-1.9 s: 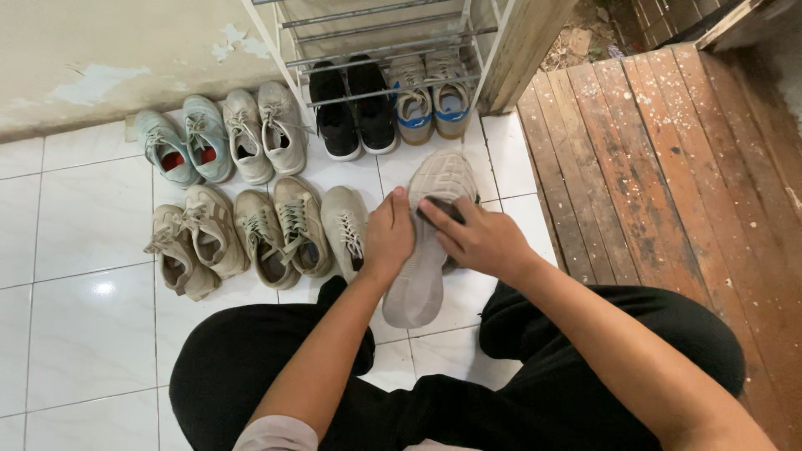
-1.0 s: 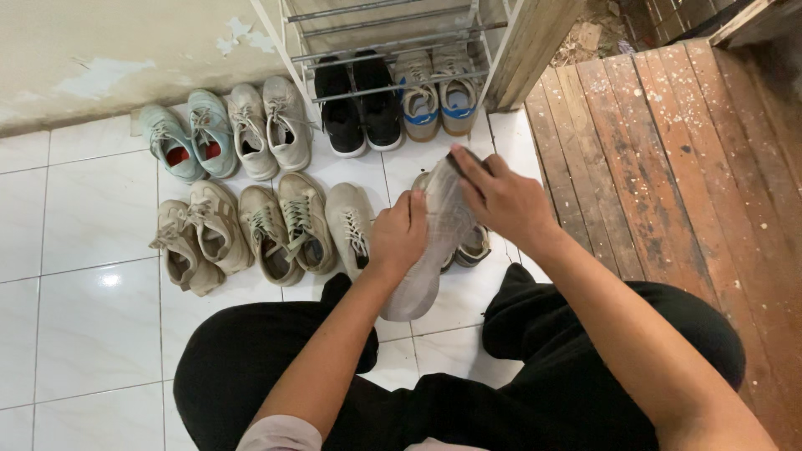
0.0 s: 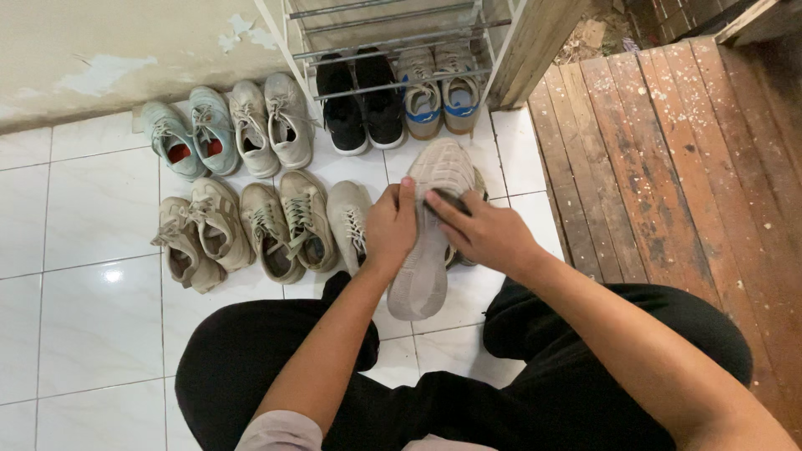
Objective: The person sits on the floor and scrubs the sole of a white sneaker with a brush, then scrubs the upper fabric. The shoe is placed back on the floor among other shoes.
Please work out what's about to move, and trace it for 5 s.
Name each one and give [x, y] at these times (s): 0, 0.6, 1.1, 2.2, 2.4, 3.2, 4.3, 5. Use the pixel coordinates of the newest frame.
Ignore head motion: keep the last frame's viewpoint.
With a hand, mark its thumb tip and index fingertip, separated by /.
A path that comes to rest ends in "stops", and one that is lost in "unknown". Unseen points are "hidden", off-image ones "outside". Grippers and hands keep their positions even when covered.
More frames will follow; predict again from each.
small black scrub brush: [450, 204] [468, 180] [467, 197] [488, 171] [460, 214] [452, 206] [467, 159] [474, 138]
left hand: [408, 180]/[411, 196] [409, 185]/[416, 202] [404, 184]/[415, 204] [404, 179]/[420, 197] [382, 175]/[406, 183] [406, 183]/[414, 203] [413, 183]/[424, 197] [414, 183]/[423, 193]
right hand: [441, 230]/[426, 197] [463, 208]/[449, 170] [464, 215]/[443, 193] [477, 193]/[470, 161] [456, 235]/[436, 209] [448, 229]/[428, 199] [457, 185]/[446, 146] [461, 163]/[458, 122]

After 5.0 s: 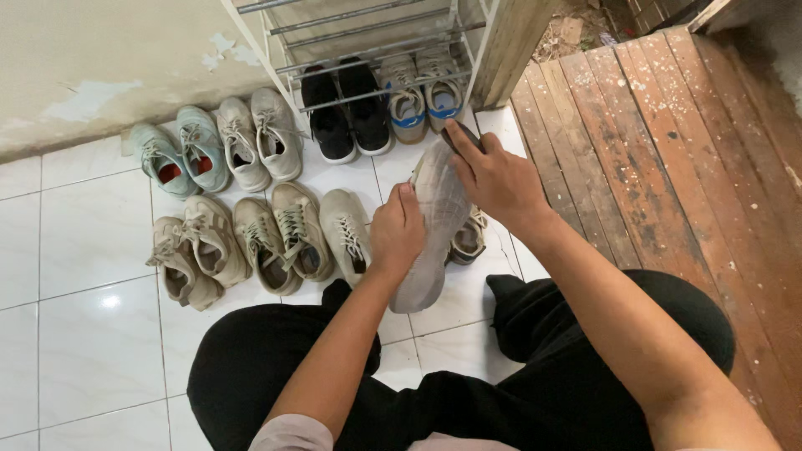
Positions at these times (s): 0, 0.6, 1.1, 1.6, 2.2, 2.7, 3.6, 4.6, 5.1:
white sneaker: [437, 223] [435, 222] [428, 222] [415, 219] [428, 227] [437, 236] [441, 244] [434, 240] [441, 240]
small black scrub brush: [464, 139] [458, 133] [443, 156] [425, 206] [462, 159] [477, 149] [490, 147] [470, 169] [485, 151]
left hand: [407, 187]/[417, 197] [407, 188]/[412, 199] [390, 180]/[406, 196] [379, 176]/[394, 196] [389, 183]/[406, 198] [405, 185]/[415, 209] [411, 188]/[427, 200] [419, 189]/[420, 205] [426, 194]/[426, 205]
right hand: [452, 165]/[447, 124] [451, 157]/[443, 117] [440, 181]/[425, 145] [425, 233]/[402, 203] [455, 188]/[447, 150] [471, 174]/[461, 137] [488, 168]/[481, 131] [467, 191]/[460, 155] [479, 173]/[472, 138]

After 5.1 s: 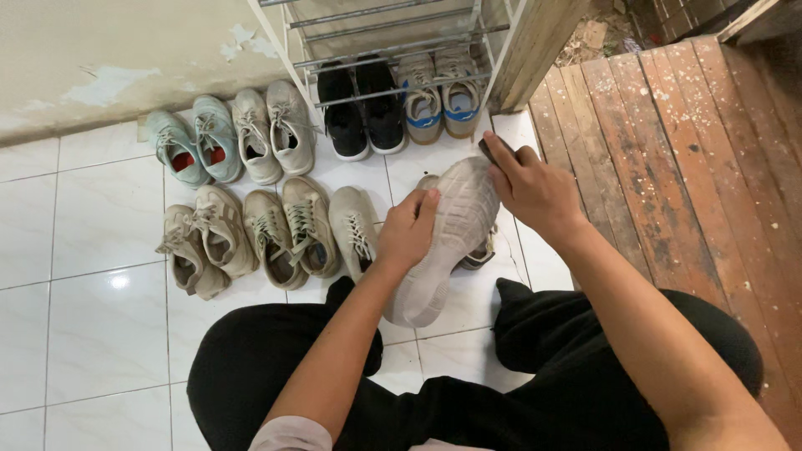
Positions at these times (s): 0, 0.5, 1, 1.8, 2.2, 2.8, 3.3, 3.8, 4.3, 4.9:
white sneaker: [447, 239] [429, 235] [440, 233] [436, 236] [443, 231] [436, 234] [426, 222] [434, 224] [437, 226] [427, 224]
small black scrub brush: [496, 152] [440, 221] [469, 160] [448, 185] [483, 151] [465, 167] [439, 219] [471, 168] [467, 174] [446, 228]
left hand: [434, 192]/[434, 203] [398, 186]/[410, 196] [420, 191]/[425, 205] [416, 192]/[419, 204] [422, 193]/[423, 202] [412, 185]/[418, 202] [395, 176]/[404, 194] [401, 176]/[414, 197] [402, 178]/[417, 195] [387, 177]/[405, 189]
right hand: [489, 173]/[484, 137] [440, 243]/[421, 213] [465, 183]/[460, 144] [442, 208]/[432, 171] [475, 171]/[470, 136] [460, 191]/[449, 154] [436, 246]/[415, 218] [462, 193]/[454, 157] [464, 196]/[446, 164] [448, 248]/[422, 230]

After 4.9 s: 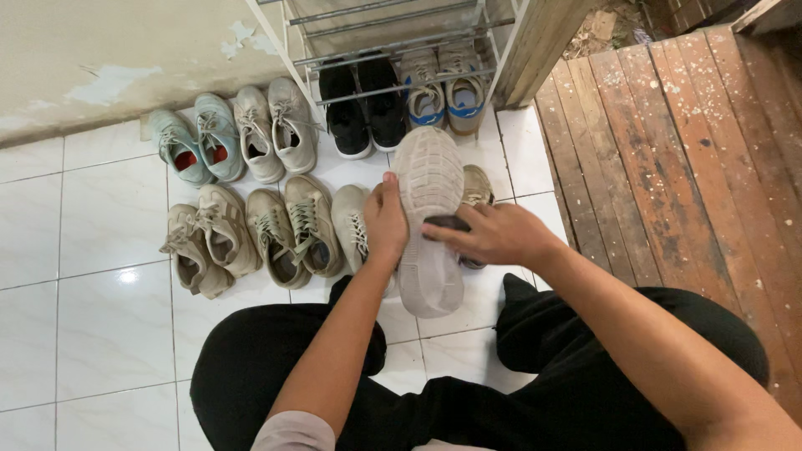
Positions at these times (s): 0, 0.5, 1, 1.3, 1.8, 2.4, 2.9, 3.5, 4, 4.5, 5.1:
white sneaker: [429, 222] [436, 231] [440, 233] [438, 238] [443, 245] [435, 237] [434, 238] [440, 234] [431, 229] [427, 232] [435, 235]
small black scrub brush: [447, 225] [466, 182] [471, 181] [469, 183] [473, 175] [442, 223] [455, 203] [482, 172] [460, 211] [455, 218] [483, 180]
left hand: [388, 175]/[406, 186] [408, 182]/[418, 201] [411, 185]/[421, 205] [415, 187]/[421, 208] [421, 191]/[425, 216] [406, 187]/[416, 204] [413, 188]/[417, 211] [407, 185]/[416, 208] [397, 182]/[409, 202] [397, 182]/[407, 202] [401, 183]/[416, 191]
right hand: [450, 246]/[423, 228] [460, 206]/[447, 172] [468, 203]/[449, 173] [465, 211]/[449, 176] [473, 199]/[453, 168] [445, 243]/[420, 221] [453, 229]/[435, 195] [476, 198]/[460, 164] [459, 234]/[435, 209] [455, 247]/[433, 215] [475, 202]/[465, 167]

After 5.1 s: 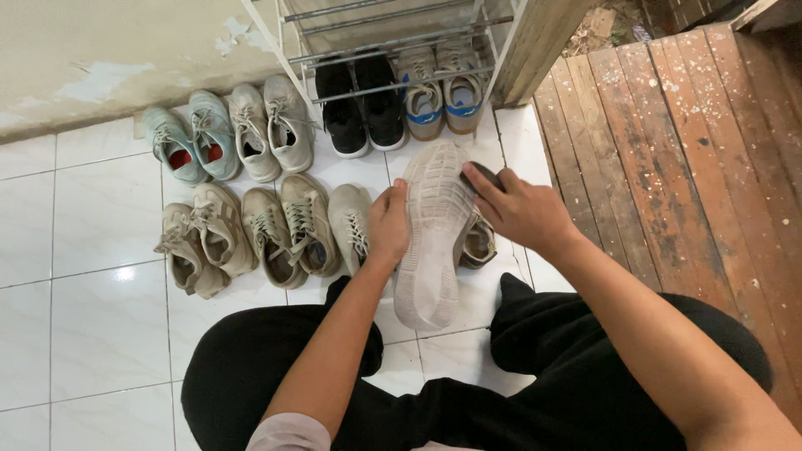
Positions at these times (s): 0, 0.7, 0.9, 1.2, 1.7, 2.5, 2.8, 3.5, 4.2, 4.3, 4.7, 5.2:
white sneaker: [434, 234] [442, 242] [435, 238] [436, 237] [436, 240] [439, 238] [444, 233] [440, 228] [422, 206] [433, 202] [441, 199] [430, 219]
small black scrub brush: [482, 179] [492, 163] [461, 199] [463, 200] [457, 204] [459, 195] [491, 161] [498, 164] [477, 197] [488, 189] [467, 195] [440, 206]
left hand: [400, 182]/[415, 190] [425, 192]/[426, 209] [413, 186]/[419, 200] [415, 186]/[418, 206] [421, 188]/[424, 198] [434, 197]/[429, 202] [444, 204]/[433, 200] [425, 193]/[419, 196] [364, 177]/[393, 171] [378, 173]/[384, 172] [442, 191]/[421, 186] [425, 226]/[416, 200]
right hand: [474, 201]/[464, 166] [486, 185]/[479, 150] [457, 228]/[441, 192] [461, 223]/[441, 195] [454, 231]/[438, 196] [455, 222]/[442, 185] [484, 183]/[479, 145] [495, 178]/[501, 140] [455, 205]/[453, 208] [459, 204]/[463, 196] [447, 219]/[462, 192] [423, 229]/[429, 204]

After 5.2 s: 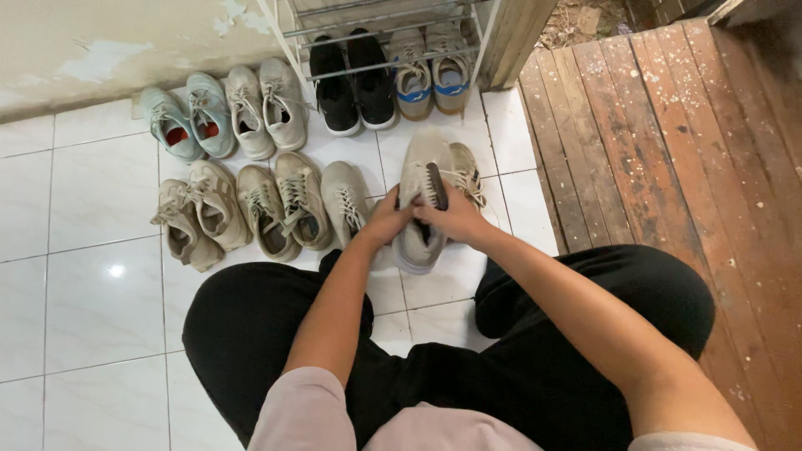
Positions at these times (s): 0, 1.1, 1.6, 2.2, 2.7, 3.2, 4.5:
white sneaker: [424, 200] [383, 154] [396, 132] [403, 142] [398, 146] [395, 146] [440, 86]
small black scrub brush: [434, 187] [436, 172] [452, 149] [450, 154] [437, 163] hidden hidden
left hand: [418, 208]/[410, 184] [366, 156]/[365, 148] [379, 142]/[362, 109] [396, 156]/[379, 115] [391, 157]/[372, 119] [395, 152]/[366, 124] [454, 145]/[419, 116]
right hand: [417, 207]/[423, 185] [425, 185]/[446, 167] [436, 163]/[466, 141] [441, 170]/[453, 154] [443, 167]/[446, 167] [401, 212]/[423, 154] [438, 159]/[471, 117]

